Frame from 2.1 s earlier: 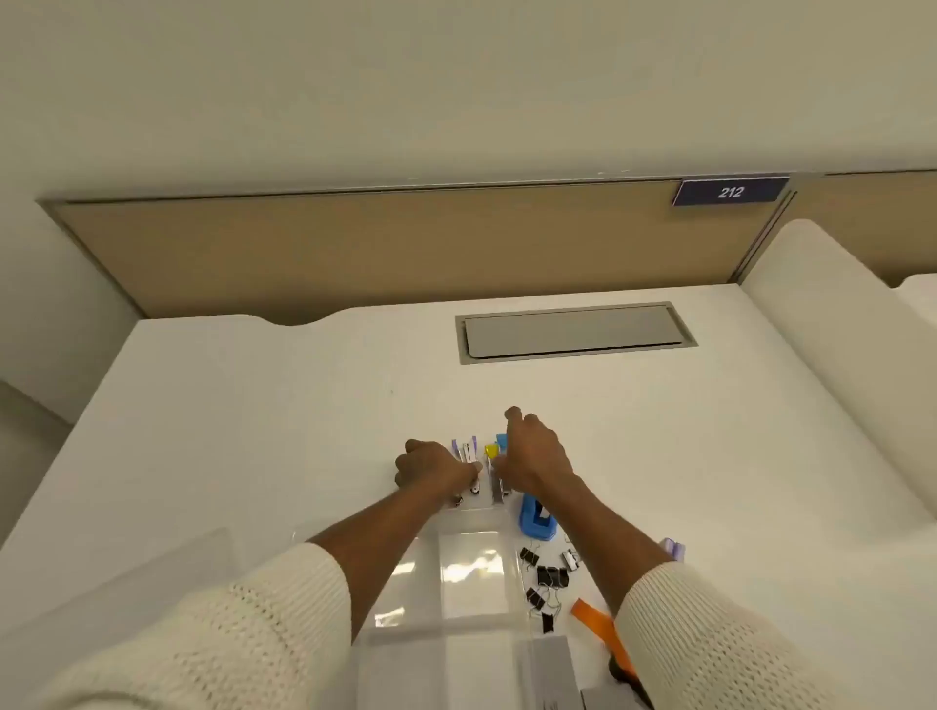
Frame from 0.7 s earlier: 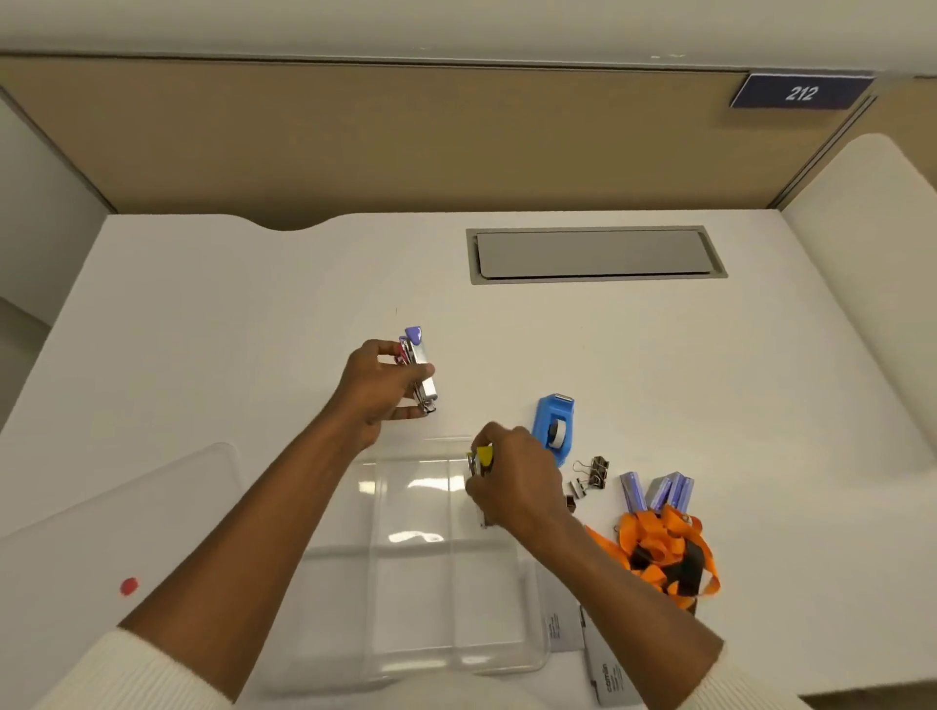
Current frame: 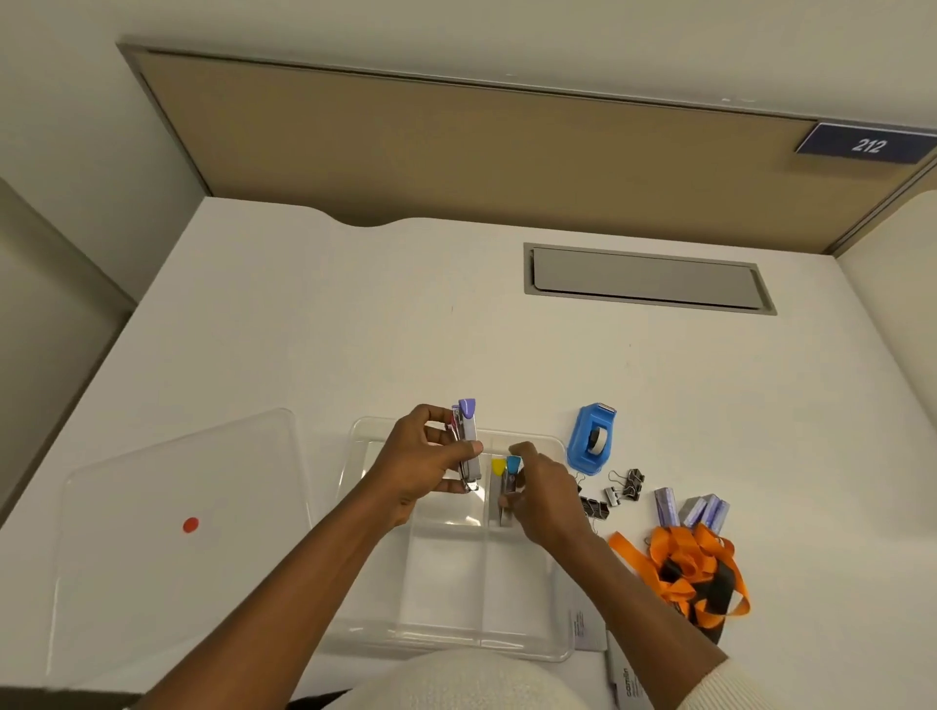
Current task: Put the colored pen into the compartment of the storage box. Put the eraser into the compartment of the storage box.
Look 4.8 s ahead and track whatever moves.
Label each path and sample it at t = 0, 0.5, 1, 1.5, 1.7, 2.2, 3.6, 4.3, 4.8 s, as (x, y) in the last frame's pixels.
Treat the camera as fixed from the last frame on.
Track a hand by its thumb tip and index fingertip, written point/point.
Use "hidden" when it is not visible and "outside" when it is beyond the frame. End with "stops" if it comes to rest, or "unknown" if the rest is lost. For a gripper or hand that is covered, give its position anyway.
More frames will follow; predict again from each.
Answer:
purple-tipped metal pen: (470, 438) (530, 481) (543, 483) (526, 490) stops
pink-tipped metal pen: (457, 439) (498, 488) (483, 503) (473, 502) (502, 506) (554, 484) (552, 498) stops
flat gray eraser box: (586, 621) (586, 621) (586, 621) hidden hidden hidden hidden (651, 676) (538, 608)
flat gray eraser box: (625, 676) (625, 676) (625, 676) (625, 676) (625, 676) (625, 676) (652, 661) (705, 698) (631, 622)
left hand: (482, 449)/(461, 422) (525, 513)/(504, 464) (502, 512)/(485, 467) (496, 515)/(478, 468) (508, 530)/(508, 476) (500, 506)/(484, 470) (598, 663)/(600, 576) (629, 707)/(644, 599) (544, 656)/(541, 567)
right hand: (505, 498)/(511, 449) (507, 481)/(516, 449) (542, 468)/(544, 451) (535, 501)/(539, 464) (496, 508)/(510, 483) (548, 481)/(569, 451) (620, 669)/(684, 653) (696, 697)/(707, 691) (622, 620)/(645, 605)

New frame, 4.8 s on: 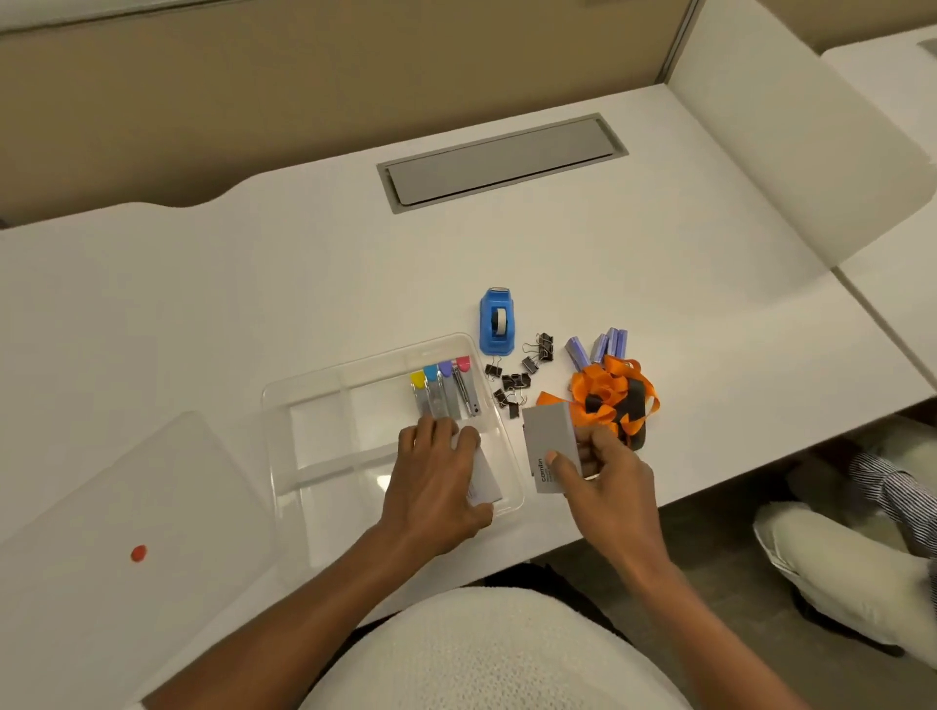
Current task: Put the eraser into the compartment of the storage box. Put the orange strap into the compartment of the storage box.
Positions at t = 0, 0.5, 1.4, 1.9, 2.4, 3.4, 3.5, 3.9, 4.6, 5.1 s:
flat gray eraser box: (552, 447) (529, 465) (453, 460) (459, 465) stops
orange and black strap: (611, 398) (611, 398) (611, 398) (611, 398) (612, 403) (596, 379) (563, 373) (387, 389) (376, 405) (384, 405)
left hand: (501, 510)/(476, 443) (477, 505)/(467, 467) (444, 469)/(432, 479) (442, 464)/(417, 477) (578, 465)/(575, 385) (574, 404)/(570, 347) (544, 398)/(540, 339) (385, 412)/(364, 383) (369, 422)/(359, 415) (359, 405)/(354, 392)
right hand: (550, 451)/(567, 432) (527, 471)/(543, 454) (466, 485)/(475, 458) (485, 458)/(482, 422) (614, 449)/(637, 354) (583, 409)/(592, 362) (554, 402)/(561, 353) (380, 412)/(387, 380) (394, 410)/(388, 404) (390, 399)/(380, 383)

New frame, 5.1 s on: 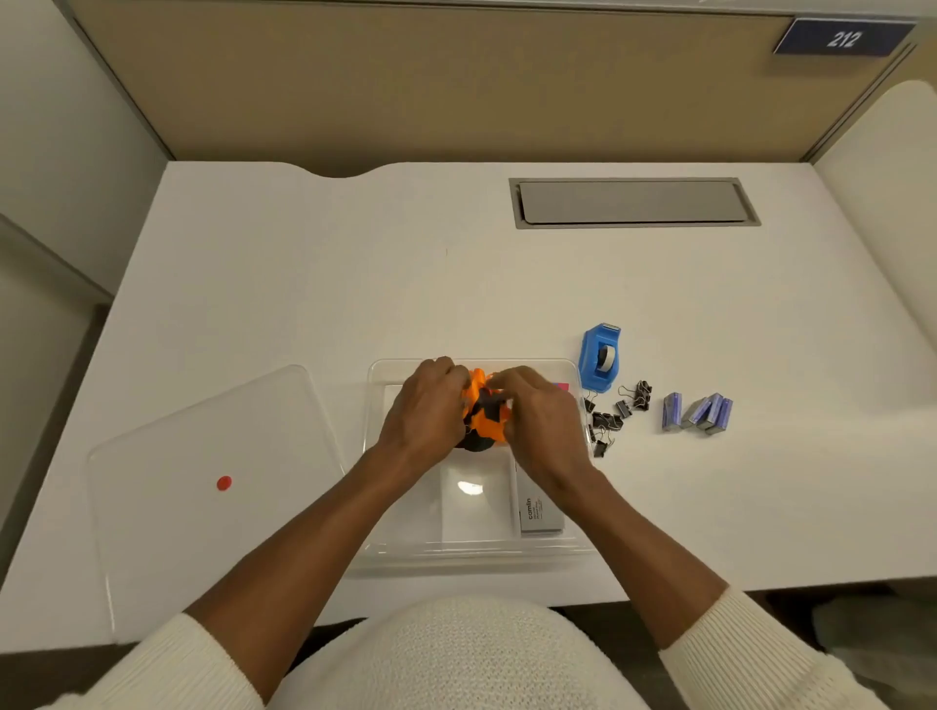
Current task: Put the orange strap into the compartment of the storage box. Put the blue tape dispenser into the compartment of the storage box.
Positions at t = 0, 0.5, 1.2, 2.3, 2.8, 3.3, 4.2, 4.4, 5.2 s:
blue tape dispenser: (600, 357) (600, 357) (600, 357) (600, 357) (601, 348) (553, 381) (470, 502) (472, 504) (473, 509)
left hand: (462, 403)/(461, 390) (461, 425)/(466, 415) (461, 410)/(462, 391) (577, 337)/(583, 312) (587, 331)/(599, 318) (551, 344)/(550, 329) (478, 469)/(475, 450) (475, 478)/(468, 461) (673, 440)/(694, 398)
right hand: (500, 407)/(494, 389) (495, 434)/(492, 416) (492, 423)/(483, 413) (597, 377)/(628, 349) (590, 368)/(614, 339) (544, 419)/(564, 363) (484, 525)/(479, 478) (489, 524)/(484, 483) (707, 452)/(754, 406)

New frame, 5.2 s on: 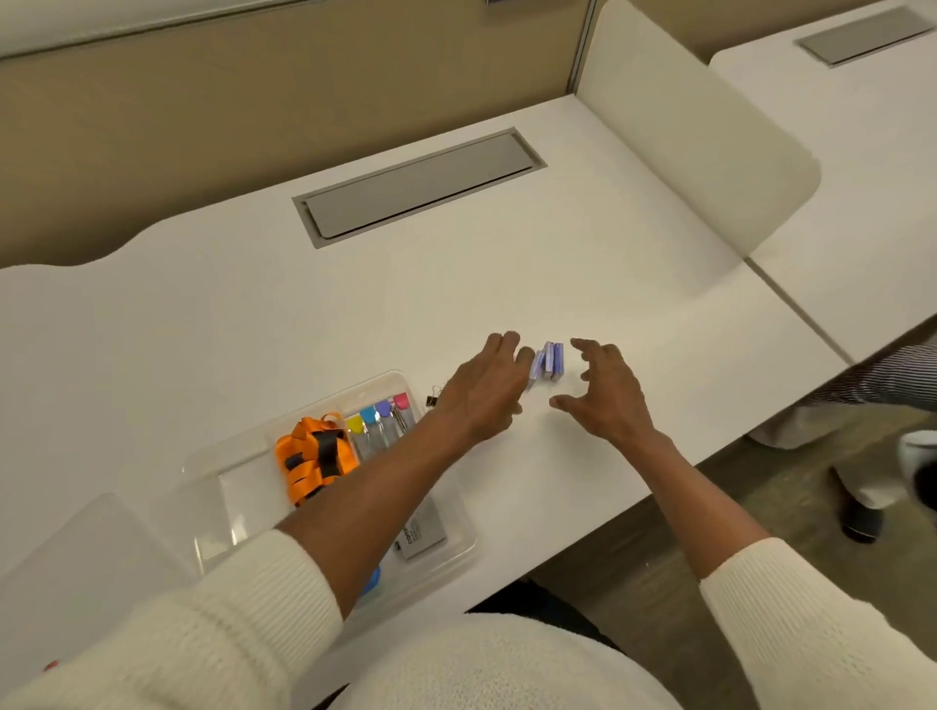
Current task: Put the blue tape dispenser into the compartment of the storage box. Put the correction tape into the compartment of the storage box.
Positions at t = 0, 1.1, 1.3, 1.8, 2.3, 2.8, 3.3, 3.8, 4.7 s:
small purple correction tape box: hidden (476, 378) (361, 410) (246, 513) (265, 520) (254, 519) (222, 520) stops
bunch of purple correction tape boxes: (549, 360) (497, 354) (414, 388) (278, 485) (272, 500) (240, 495) (197, 508) (193, 519) (198, 533)
left hand: (511, 408)/(515, 361) (484, 396)/(464, 363) (384, 434)/(349, 402) (250, 525)/(237, 488) (255, 530)/(264, 479) (234, 520)/(237, 496) (202, 524)/(180, 527) (198, 524)/(195, 541) (196, 528)/(197, 544)
right hand: (549, 403)/(573, 344) (490, 384)/(492, 337) (414, 419)/(412, 367) (287, 512)/(278, 451) (285, 527)/(283, 462) (264, 517)/(257, 458) (223, 526)/(229, 473) (220, 525)/(260, 490) (253, 501)/(258, 474)

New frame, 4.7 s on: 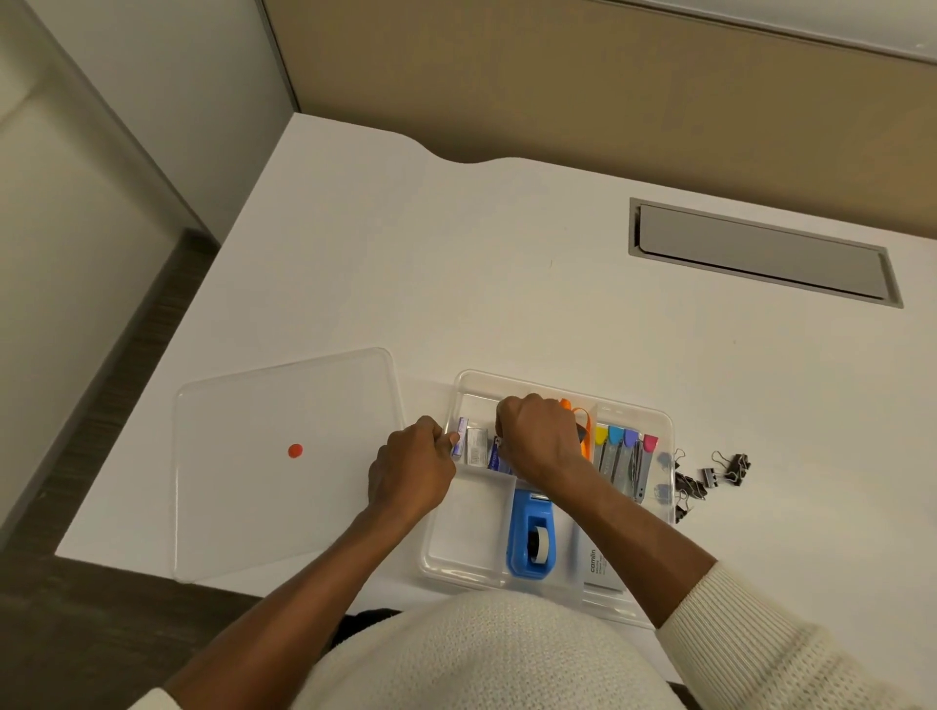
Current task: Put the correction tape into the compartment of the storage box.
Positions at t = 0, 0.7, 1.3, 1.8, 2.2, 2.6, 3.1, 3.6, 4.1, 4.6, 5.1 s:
small purple correction tape box: (460, 436) (456, 432) (457, 431) (459, 447) (469, 421) (487, 428) (485, 451) (497, 457) (494, 458) (494, 449) (475, 451)
right hand: (492, 438)/(506, 420) (490, 428)/(496, 429) (456, 424)/(462, 402) (455, 425)/(472, 423) (478, 410)/(480, 400) (499, 409)/(482, 399) (483, 443)/(481, 418) (496, 440)/(496, 427) (490, 438)/(484, 419) (503, 418)/(484, 405) (475, 426)/(462, 420)

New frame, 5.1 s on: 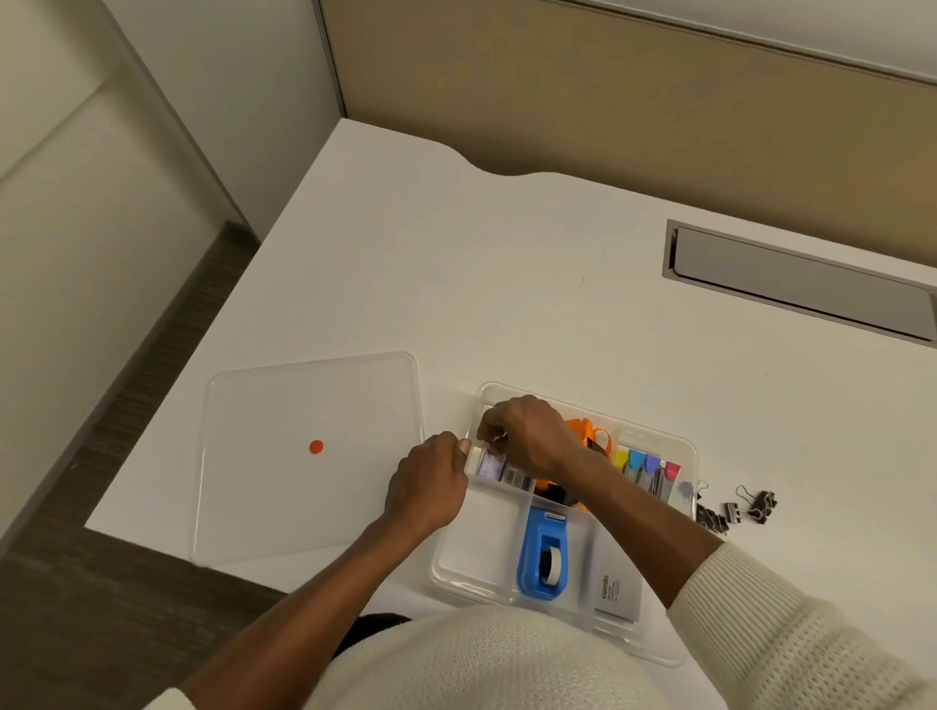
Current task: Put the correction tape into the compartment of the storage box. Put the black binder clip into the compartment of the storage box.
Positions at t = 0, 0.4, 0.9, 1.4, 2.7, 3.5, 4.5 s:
bunch of black binder clips: (712, 520) (712, 520) (712, 520) (712, 520) (740, 530) (790, 549) (490, 532)
bunch of black binder clips: (760, 507) (760, 507) (760, 507) (760, 507) (792, 541) (806, 558) (512, 510)
left hand: (460, 437)/(453, 461) (455, 441)/(454, 460) (490, 462)/(463, 451) (754, 575)/(730, 502) (709, 533)/(732, 511) (755, 547)/(800, 543) (506, 553)/(502, 508)
right hand: (494, 439)/(481, 432) (506, 473)/(475, 462) (713, 459)/(712, 442) (741, 564)/(785, 504) (807, 558)/(807, 535) (799, 567)/(812, 556) (503, 516)/(502, 502)

